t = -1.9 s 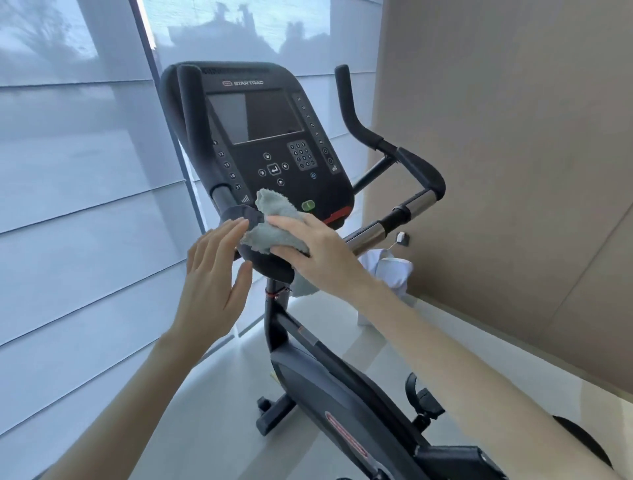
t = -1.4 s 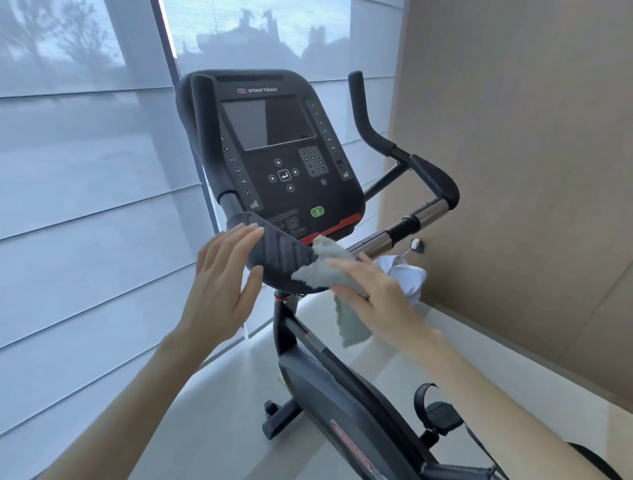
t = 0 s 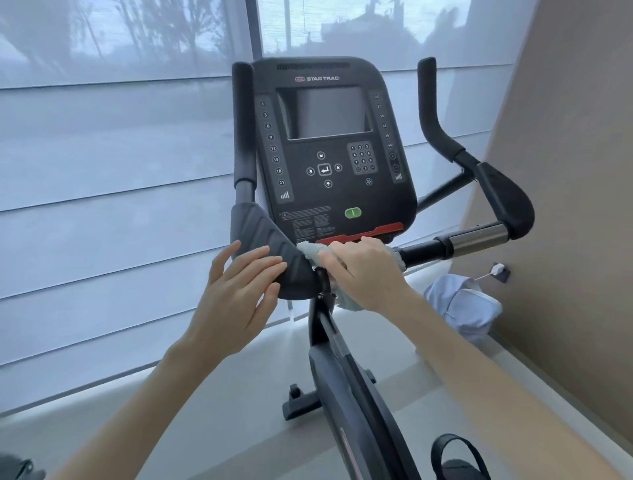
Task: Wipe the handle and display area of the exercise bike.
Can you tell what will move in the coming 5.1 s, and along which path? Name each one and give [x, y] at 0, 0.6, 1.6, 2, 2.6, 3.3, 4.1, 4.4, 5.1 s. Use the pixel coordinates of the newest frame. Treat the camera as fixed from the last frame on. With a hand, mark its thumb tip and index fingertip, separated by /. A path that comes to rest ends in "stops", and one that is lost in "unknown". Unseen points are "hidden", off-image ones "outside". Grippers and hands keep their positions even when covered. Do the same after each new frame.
light grey-blue cleaning cloth: [318, 254] [316, 259] [374, 260] [326, 273] [312, 256] [320, 258] [398, 240] [384, 240] [386, 249]
left hand: [274, 276]/[279, 266] [276, 287]/[280, 265] [280, 293]/[280, 266] [280, 294]/[280, 266] [279, 293]/[281, 267] [275, 289]/[281, 266] [352, 298]/[348, 265] [361, 293]/[354, 268] [364, 287]/[358, 266]
right hand: [335, 247]/[335, 259] [322, 266]/[325, 256] [376, 271]/[380, 249] [320, 285]/[330, 262] [316, 253]/[330, 267] [330, 263]/[334, 260] [400, 249]/[404, 243] [404, 228]/[405, 249] [397, 253]/[389, 245]

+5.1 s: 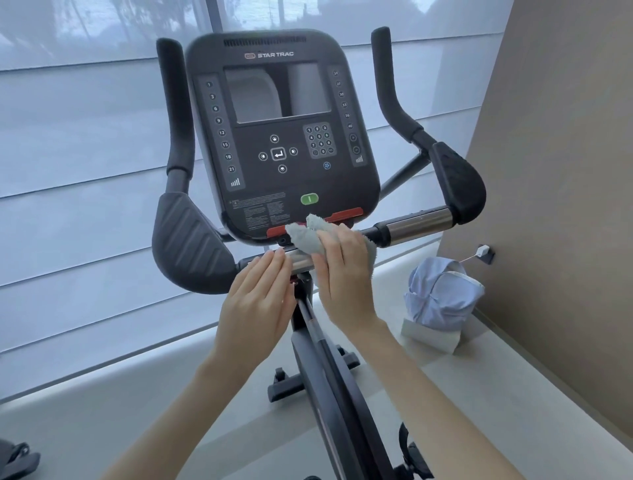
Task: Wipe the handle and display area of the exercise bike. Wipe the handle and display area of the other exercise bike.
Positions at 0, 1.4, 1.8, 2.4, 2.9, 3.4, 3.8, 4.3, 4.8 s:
light grey-blue cleaning cloth: [314, 238] [313, 254] [267, 257] [325, 239] [354, 362] hidden hidden hidden hidden
left hand: [286, 278]/[283, 256] [210, 284]/[207, 254] [220, 294]/[214, 260] [253, 296]/[249, 264] [260, 343]/[267, 304] outside unknown
right hand: [321, 242]/[321, 233] [245, 241]/[254, 257] [272, 262]/[275, 242] [331, 251]/[337, 238] [349, 376]/[371, 343] unknown

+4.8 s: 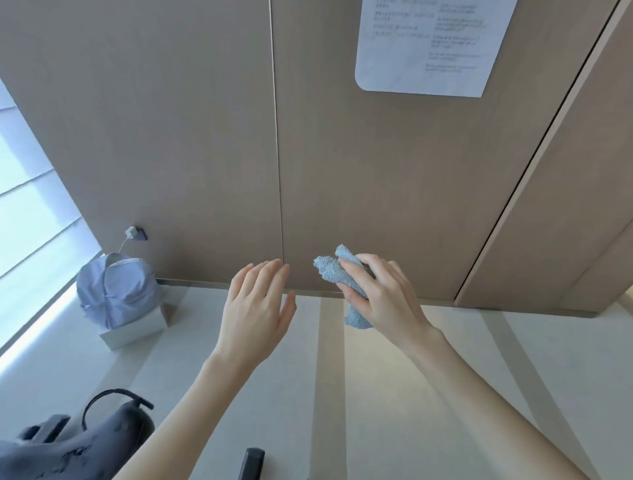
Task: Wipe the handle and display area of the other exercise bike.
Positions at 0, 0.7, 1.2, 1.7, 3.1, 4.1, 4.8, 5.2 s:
light grey-blue cleaning cloth: [339, 272] [217, 185] [125, 156] [7, 150] outside outside outside outside
left hand: [286, 289]/[281, 269] [197, 195]/[185, 190] [113, 169]/[96, 170] outside outside outside outside outside
right hand: [344, 278]/[346, 263] [223, 188]/[220, 177] [133, 153]/[122, 150] [18, 153]/[2, 142] outside outside outside outside

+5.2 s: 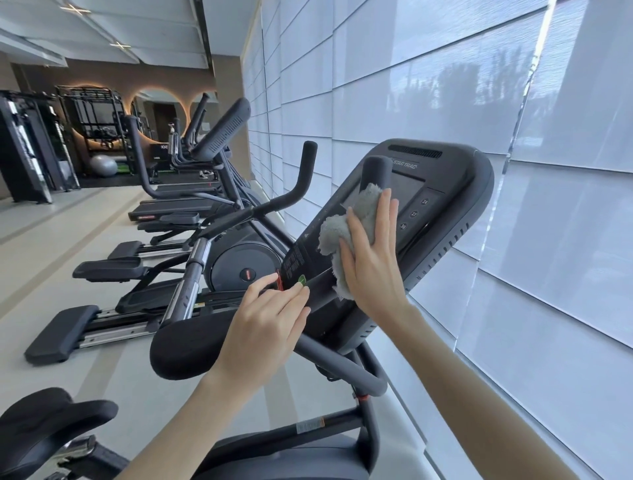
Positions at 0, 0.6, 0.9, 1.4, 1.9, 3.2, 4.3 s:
light grey-blue cleaning cloth: [344, 230] [342, 245] [345, 190] [350, 225] [357, 169] [300, 271] [306, 228]
left hand: [303, 303]/[305, 291] [303, 302]/[305, 291] [303, 301]/[304, 289] [303, 303]/[303, 289] [305, 304]/[304, 288] [267, 327]/[271, 313] [242, 347]/[250, 323]
right hand: [346, 237]/[352, 214] [344, 256]/[349, 228] [357, 197]/[359, 173] [345, 239]/[377, 197] [358, 177]/[382, 139] [305, 251]/[328, 259] [313, 210]/[330, 222]

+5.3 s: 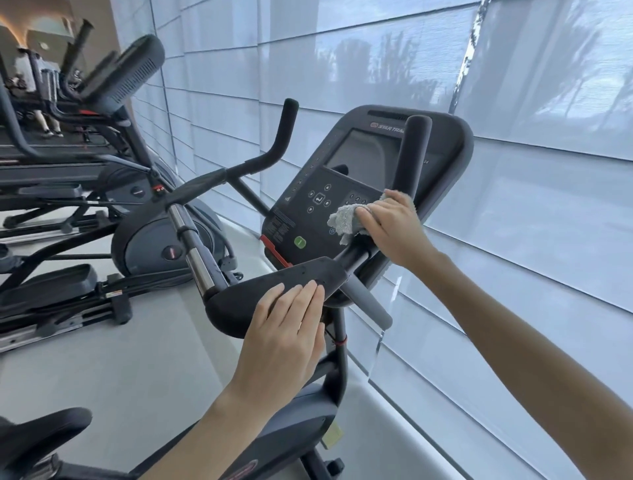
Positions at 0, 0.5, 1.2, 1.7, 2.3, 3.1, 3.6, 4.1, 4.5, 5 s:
light grey-blue cleaning cloth: [347, 220] [361, 192] [356, 216] [325, 255] [333, 254] [391, 171] [366, 228] [371, 164] [362, 205] [312, 249]
left hand: [319, 316]/[317, 286] [315, 315]/[315, 287] [310, 318]/[312, 288] [307, 324]/[309, 289] [310, 322]/[309, 290] [315, 324]/[310, 289] [317, 325]/[311, 290] [313, 323]/[313, 290] [292, 316]/[294, 283] [234, 332]/[244, 306]
right hand: [364, 203]/[372, 226] [374, 184]/[374, 197] [364, 213]/[370, 226] [340, 252]/[338, 268] [352, 249]/[338, 260] [395, 178]/[402, 152] [362, 232]/[380, 213] [380, 165]/[375, 151] [367, 181]/[387, 199] [331, 231]/[341, 257]

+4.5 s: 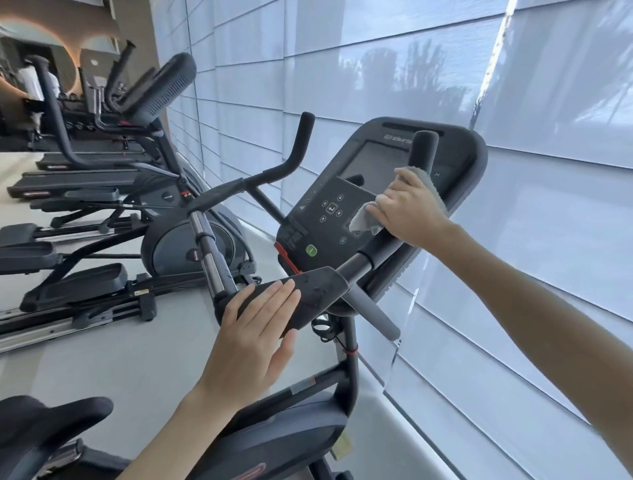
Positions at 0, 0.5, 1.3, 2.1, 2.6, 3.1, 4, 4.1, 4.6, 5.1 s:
light grey-blue cleaning cloth: [368, 217] [316, 258] [294, 254] [241, 311] [314, 257] [250, 300] [307, 258] [298, 264] [220, 290] [284, 267]
left hand: [291, 322]/[295, 291] [237, 335]/[249, 310] [220, 343]/[235, 317] [201, 329]/[224, 309] [204, 327]/[226, 312] [203, 330]/[224, 311] [200, 330]/[223, 311] [201, 334]/[223, 313] [182, 321]/[199, 292] [200, 324]/[215, 301]
right hand: [373, 194]/[394, 212] [335, 242]/[344, 267] [313, 242]/[306, 265] [240, 319]/[249, 320] [326, 250]/[322, 275] [259, 301]/[263, 312] [319, 251]/[328, 273] [313, 257]/[320, 274] [219, 294]/[228, 303] [292, 245]/[284, 252]

